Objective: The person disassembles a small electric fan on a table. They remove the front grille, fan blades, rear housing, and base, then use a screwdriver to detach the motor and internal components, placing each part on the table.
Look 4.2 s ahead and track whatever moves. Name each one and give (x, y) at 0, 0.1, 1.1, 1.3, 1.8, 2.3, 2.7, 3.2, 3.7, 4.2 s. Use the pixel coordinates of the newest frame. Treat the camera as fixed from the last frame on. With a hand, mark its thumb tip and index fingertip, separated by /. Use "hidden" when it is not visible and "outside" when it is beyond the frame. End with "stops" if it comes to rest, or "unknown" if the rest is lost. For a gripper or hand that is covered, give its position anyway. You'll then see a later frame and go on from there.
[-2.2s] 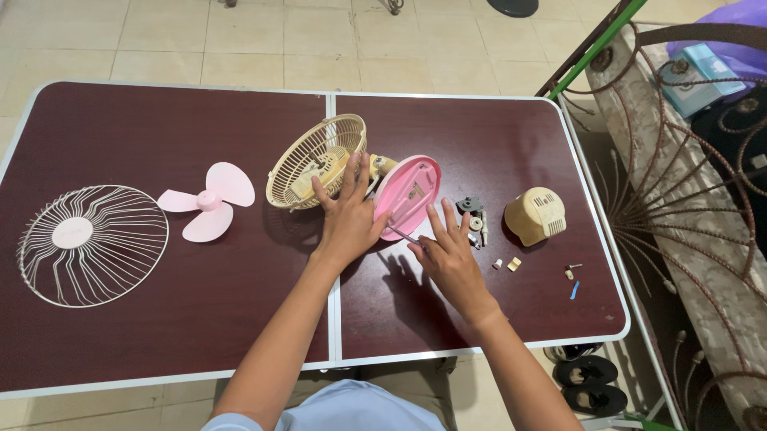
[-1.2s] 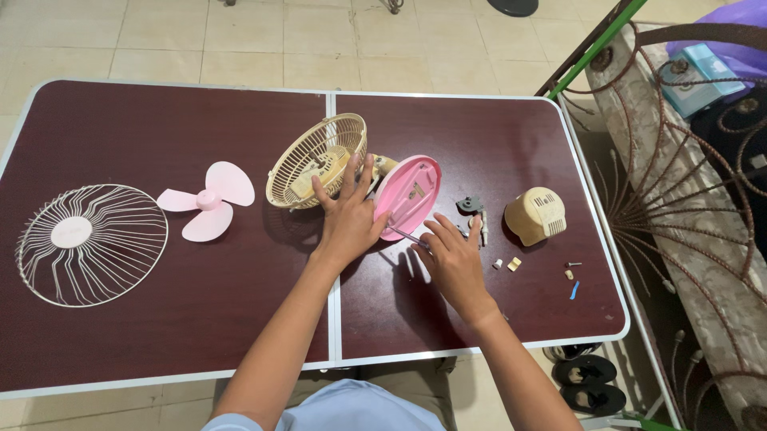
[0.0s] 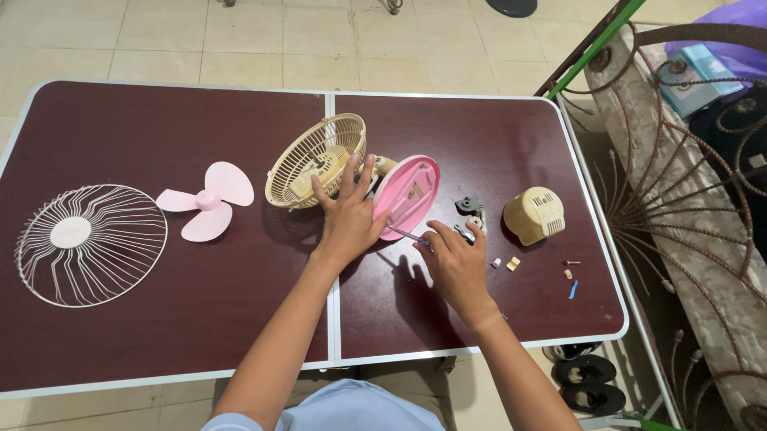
small fan body with pink base and beige rear grille: (405, 196) (405, 196) (405, 197) (404, 197) (405, 197) (405, 197) (405, 198) (405, 200) (407, 205) (405, 212)
blue-handled screwdriver: (416, 238) (416, 238) (428, 251) (427, 252) (436, 254) stops
right hand: (417, 245)/(426, 238) (416, 245)/(426, 239) (429, 260)/(437, 252) (425, 257)/(432, 250) (393, 234)/(395, 229) (386, 229)/(392, 229) (383, 229)/(393, 228) (418, 244)/(426, 241) (458, 251)/(466, 249) (466, 255)/(472, 253)

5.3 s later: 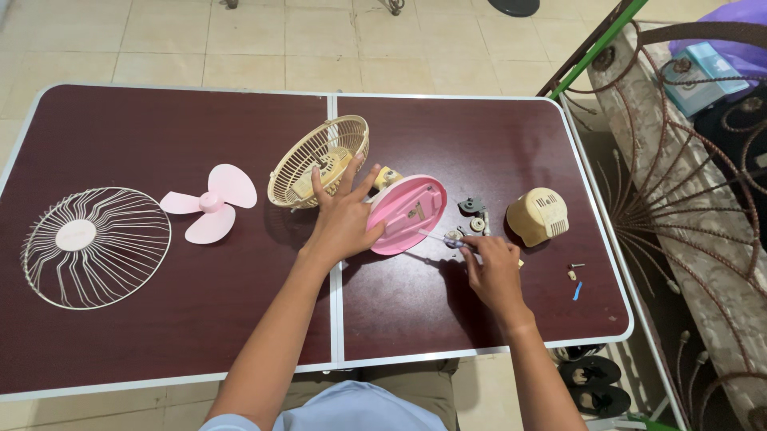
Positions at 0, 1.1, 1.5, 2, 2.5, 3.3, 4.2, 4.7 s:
blue-handled screwdriver: (451, 242) (455, 212) (455, 205) stops
left hand: (381, 226)/(369, 221) (382, 227)/(367, 223) (382, 228)/(365, 227) (382, 225)/(381, 190) (385, 222)/(395, 167) (417, 196)/(414, 170) (415, 201)/(400, 192) (414, 201)/(402, 192)
right hand: (461, 250)/(464, 241) (473, 226)/(476, 222) (473, 210)/(475, 215) (468, 212)/(471, 219) (468, 211)/(472, 218) (468, 211)/(472, 217) (465, 217)/(473, 219) (458, 218)/(467, 223)

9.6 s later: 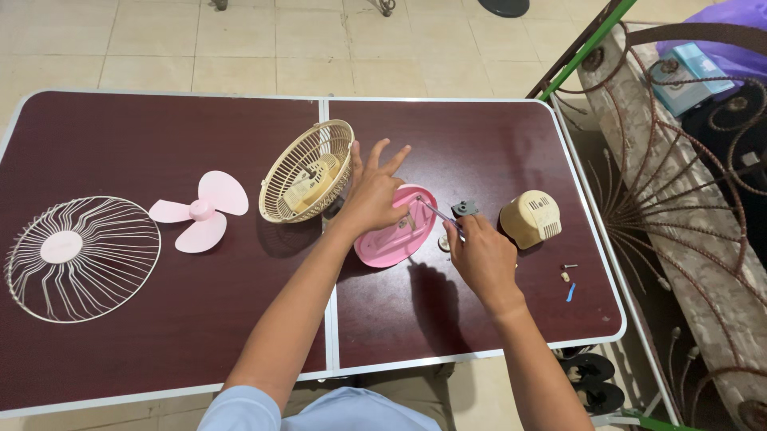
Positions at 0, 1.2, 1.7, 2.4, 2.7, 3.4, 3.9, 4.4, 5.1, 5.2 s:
blue-handled screwdriver: (445, 217) (442, 222) (442, 222) (443, 223) (444, 223) (440, 224) (454, 228) (488, 240) stops
right hand: (446, 224)/(460, 226) (438, 229)/(457, 232) (442, 230)/(457, 226) (439, 231)/(455, 228) (439, 231)/(455, 230) (439, 235)/(452, 229) (451, 233)/(459, 227) (486, 245)/(494, 241) (492, 247)/(501, 243) (493, 243)/(501, 239)

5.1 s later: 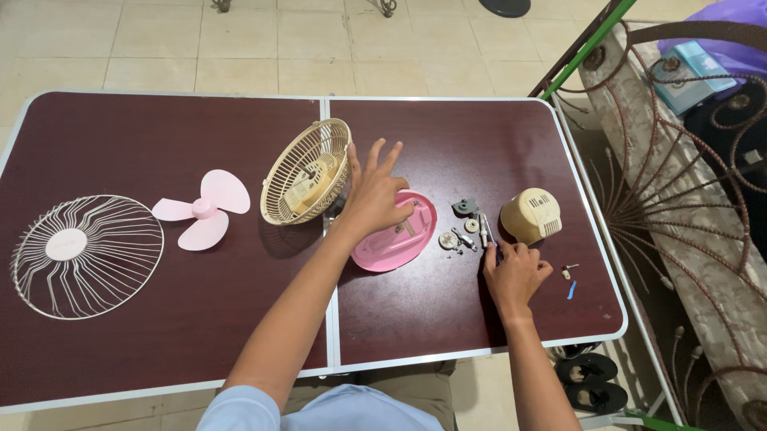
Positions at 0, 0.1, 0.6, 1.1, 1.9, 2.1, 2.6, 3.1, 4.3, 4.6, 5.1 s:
right hand: (491, 246)/(500, 243) (492, 242)/(500, 239) (434, 226)/(438, 216) (419, 212)/(419, 204) (413, 203)/(423, 205) stops

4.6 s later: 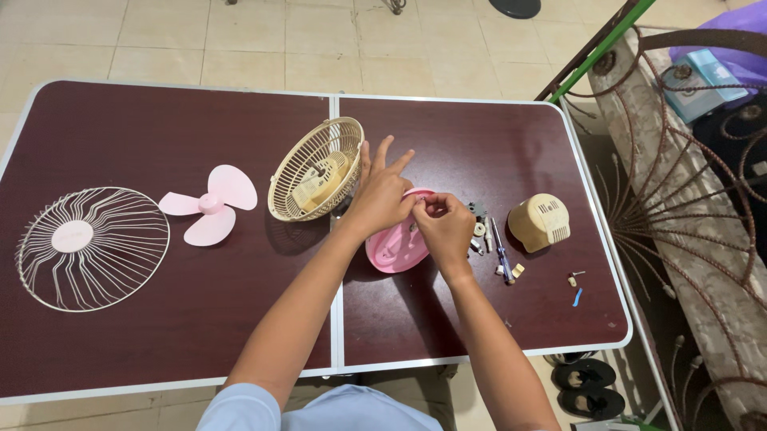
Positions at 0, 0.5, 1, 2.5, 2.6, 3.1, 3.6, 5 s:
left hand: (412, 201)/(405, 200) (413, 202)/(405, 200) (413, 202)/(407, 198) (412, 202)/(407, 192) (413, 204)/(408, 196) (410, 201)/(406, 195) (412, 200)/(412, 195) (383, 248)/(398, 211)
right hand: (420, 200)/(427, 201) (419, 203)/(428, 203) (419, 210)/(425, 199) (418, 201)/(426, 202) (418, 201)/(426, 202) (417, 209)/(425, 196) (427, 205)/(432, 193) (442, 201)/(436, 196)

